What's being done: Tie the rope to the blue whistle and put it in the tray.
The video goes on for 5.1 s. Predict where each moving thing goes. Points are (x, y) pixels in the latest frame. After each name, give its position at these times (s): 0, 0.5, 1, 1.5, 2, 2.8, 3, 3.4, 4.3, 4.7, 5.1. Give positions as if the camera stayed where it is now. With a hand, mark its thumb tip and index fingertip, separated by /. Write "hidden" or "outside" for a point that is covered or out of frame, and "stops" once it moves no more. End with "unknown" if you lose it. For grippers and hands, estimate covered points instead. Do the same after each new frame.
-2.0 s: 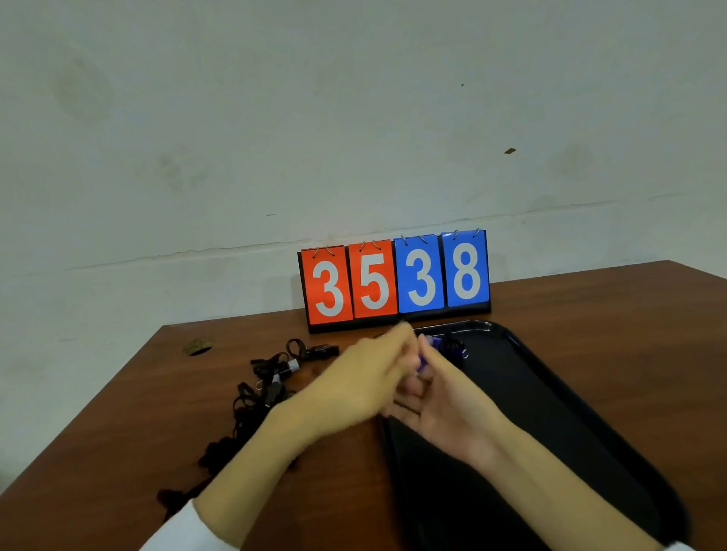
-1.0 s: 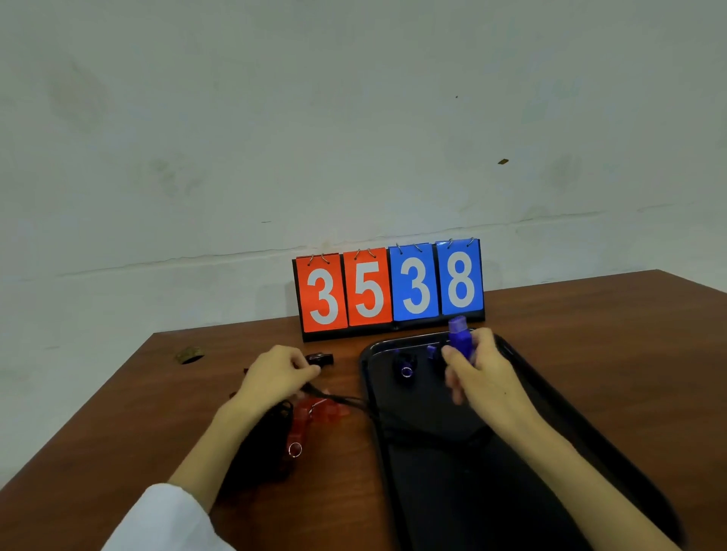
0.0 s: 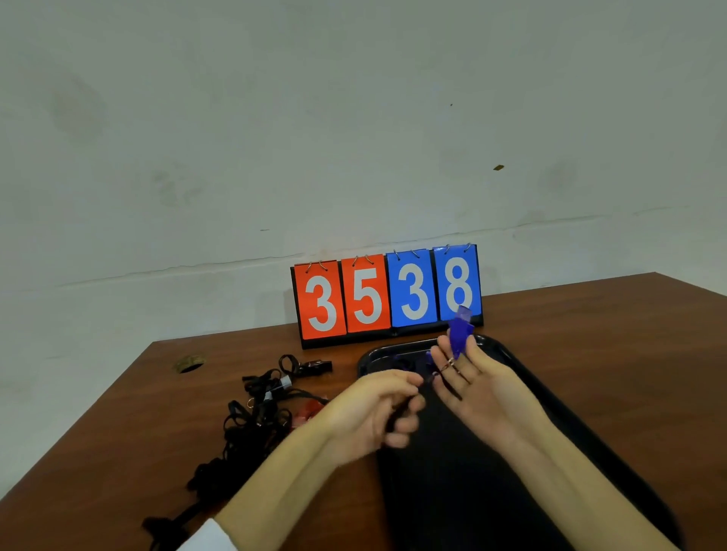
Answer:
blue whistle with black cord: (460, 333) (385, 397) (409, 348) (398, 392) (392, 361) (379, 408) (371, 414) (399, 357) (369, 430) (399, 361) (410, 359)
left hand: (422, 388)/(432, 383) (375, 371)/(380, 375) (412, 378)/(413, 397) (396, 378)/(393, 377) (398, 382)/(399, 413) (395, 376)/(381, 385) (391, 379)/(374, 391) (394, 358)/(400, 380) (401, 377)/(376, 401) (388, 371)/(396, 384) (406, 367)/(411, 350)
right hand: (463, 338)/(441, 335) (399, 403)/(385, 392) (422, 367)/(416, 359) (406, 400)/(401, 389) (409, 380)/(399, 375) (395, 412)/(391, 407) (391, 417)/(384, 414) (414, 374)/(405, 366) (387, 427)/(374, 424) (415, 376)/(405, 366) (423, 370)/(418, 365)

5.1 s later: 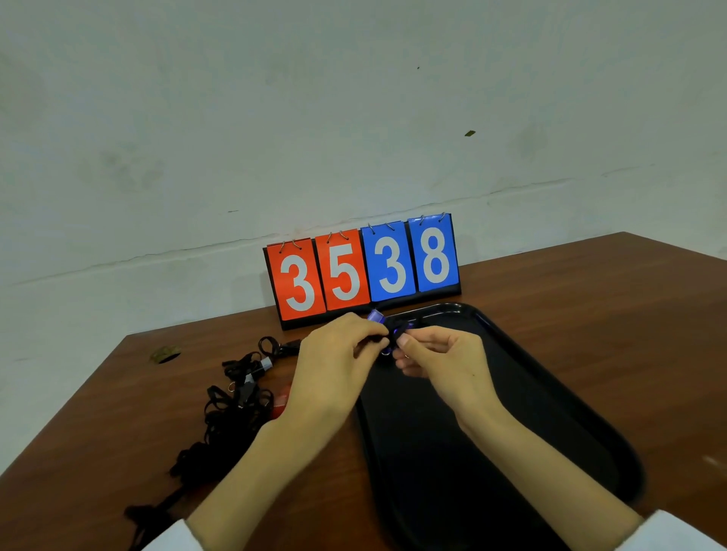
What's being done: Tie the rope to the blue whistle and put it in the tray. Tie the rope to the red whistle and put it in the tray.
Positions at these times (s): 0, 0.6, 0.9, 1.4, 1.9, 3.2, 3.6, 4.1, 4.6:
blue whistle with black cord: (387, 328) (388, 344) (384, 354) (379, 359) (381, 362) (424, 321) (456, 313) (460, 313) (451, 323)
left hand: (384, 337)/(388, 319) (382, 336)/(386, 318) (384, 336)/(387, 320) (373, 345)/(384, 343) (373, 350)/(388, 335) (373, 333)/(369, 307) (450, 329)/(414, 308) (442, 346)/(428, 309) (273, 359)/(272, 352)
right hand: (402, 338)/(396, 334) (393, 349)/(391, 347) (389, 355)/(389, 356) (388, 363)/(386, 367) (386, 367)/(383, 371) (439, 318)/(436, 314) (466, 317)/(466, 320) (461, 316)/(470, 325) (366, 366)/(375, 378)

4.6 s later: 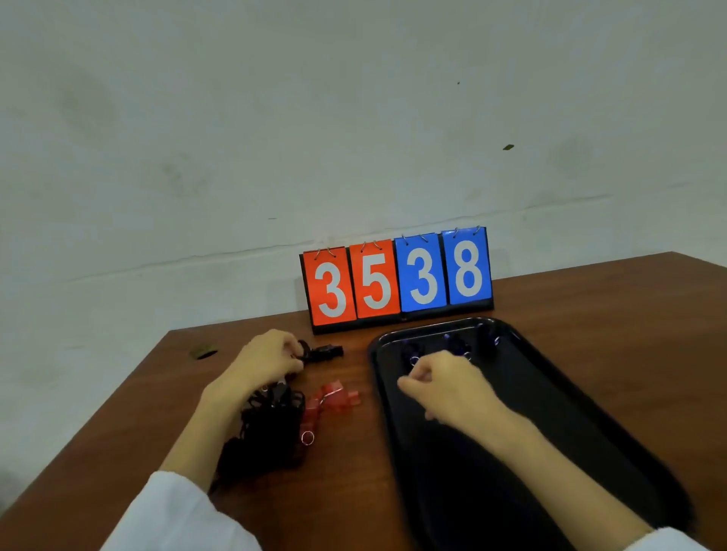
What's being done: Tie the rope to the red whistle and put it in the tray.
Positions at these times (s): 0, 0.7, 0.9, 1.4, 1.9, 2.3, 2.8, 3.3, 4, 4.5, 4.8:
red whistle with black cord: (328, 391) (348, 365) (389, 348) (461, 322) (491, 332) (486, 344) (440, 343) (476, 326) (397, 393) (429, 356) (399, 406)
left hand: (306, 363)/(305, 356) (354, 371)/(341, 365) (390, 356)/(384, 347) (329, 340)/(333, 346) (322, 361)/(298, 375) (297, 330)/(284, 348) (432, 352)/(443, 355) (447, 376)/(445, 382) (399, 375)/(405, 381) (424, 384)/(422, 398) (403, 384)/(394, 380)
right hand: (396, 377)/(405, 389) (383, 378)/(379, 394) (388, 355)/(376, 362) (465, 311)/(461, 342) (491, 330)/(499, 341) (481, 338)/(486, 359) (445, 342)/(428, 336) (472, 327)/(459, 324) (410, 403)/(406, 403) (441, 374)/(437, 362) (415, 409)/(410, 407)

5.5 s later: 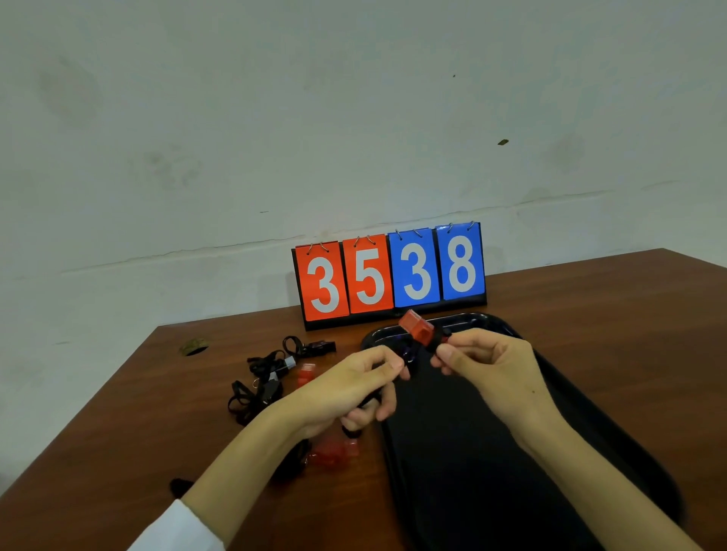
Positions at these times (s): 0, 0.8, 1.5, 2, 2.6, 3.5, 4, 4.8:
red whistle with black cord: (423, 332) (378, 410) (428, 338) (394, 391) (401, 351) (406, 361) (405, 373) (407, 376)
left hand: (407, 359)/(411, 379) (397, 368)/(395, 376) (408, 370)/(413, 385) (402, 362)/(386, 376) (401, 358)/(403, 388) (390, 344)/(394, 317) (397, 354)/(404, 343) (399, 357)/(403, 336)
right hand: (440, 355)/(434, 344) (396, 415)/(393, 414) (442, 355)/(440, 346) (409, 397)/(404, 394) (420, 371)/(410, 366) (418, 376)/(417, 363) (415, 391)/(415, 377) (415, 394)/(413, 381)

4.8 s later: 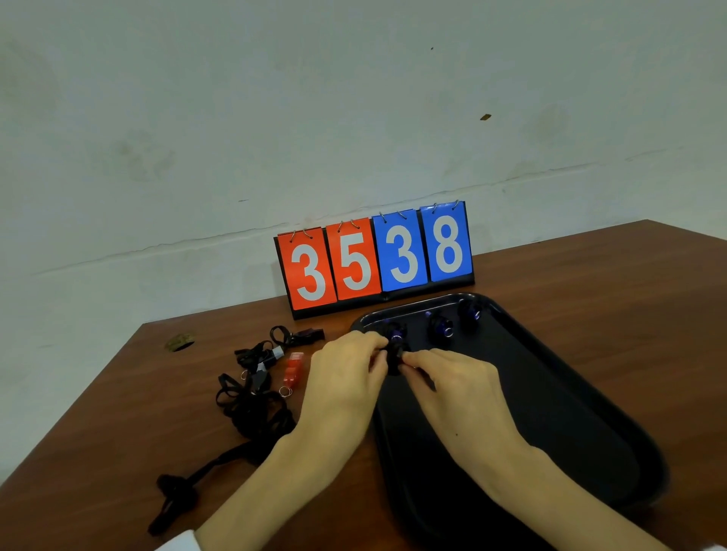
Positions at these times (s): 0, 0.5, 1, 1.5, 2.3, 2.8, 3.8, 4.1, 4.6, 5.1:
red whistle with black cord: (394, 359) (393, 363) (389, 361) (394, 368) (406, 375) (415, 372) (417, 376) stops
red whistle with black cord: (327, 441) (327, 441) (327, 441) (327, 441) (327, 441) (327, 441) (434, 323) (464, 302) (440, 312) (400, 318)
left hand: (386, 340)/(389, 319) (383, 349)/(392, 346) (378, 345)/(365, 337) (385, 358)/(398, 346) (401, 347)/(409, 350) (398, 329)/(408, 323) (422, 370)/(422, 316) (342, 345)/(333, 350) (317, 343)/(305, 362) (415, 312)/(417, 295)
right hand: (403, 376)/(400, 364) (398, 382)/(397, 372) (399, 369)/(397, 364) (403, 370)/(398, 360) (405, 376)/(411, 371) (419, 356)/(431, 369) (440, 314)/(418, 321) (459, 304)/(459, 331) (443, 315)/(444, 332) (421, 330)/(407, 317)

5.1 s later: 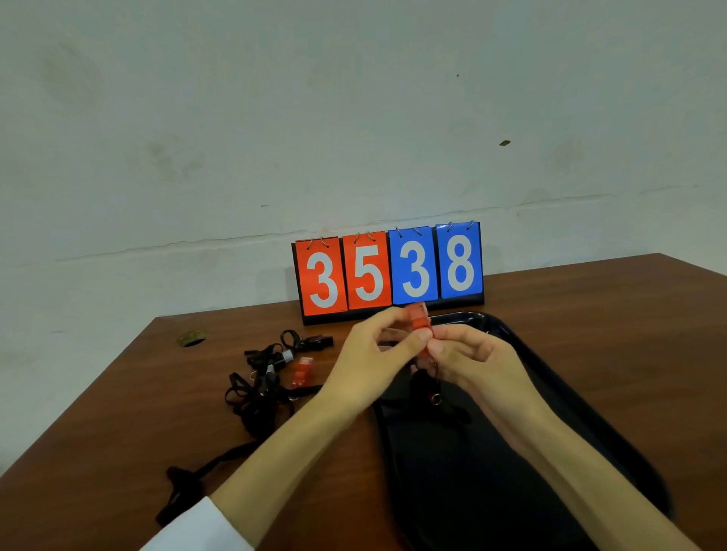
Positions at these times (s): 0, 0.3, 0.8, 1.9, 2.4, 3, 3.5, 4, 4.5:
red whistle with black cord: (423, 331) (452, 308) (468, 306) (461, 316) (391, 404) (395, 358) (426, 345) (373, 416) (411, 332)
left hand: (428, 326)/(431, 310) (439, 336)/(453, 338) (436, 375)/(431, 385) (419, 347)/(430, 369) (383, 375)/(384, 376) (401, 355)/(406, 375) (408, 372)/(403, 385) (385, 370)/(382, 373) (406, 370)/(410, 379)
right hand: (434, 344)/(420, 331) (455, 327)/(437, 314) (467, 318)/(446, 321) (456, 327)/(440, 320) (397, 408)/(388, 394) (404, 378)/(398, 361) (435, 361)/(431, 348) (394, 417)/(387, 412) (428, 354)/(422, 341)

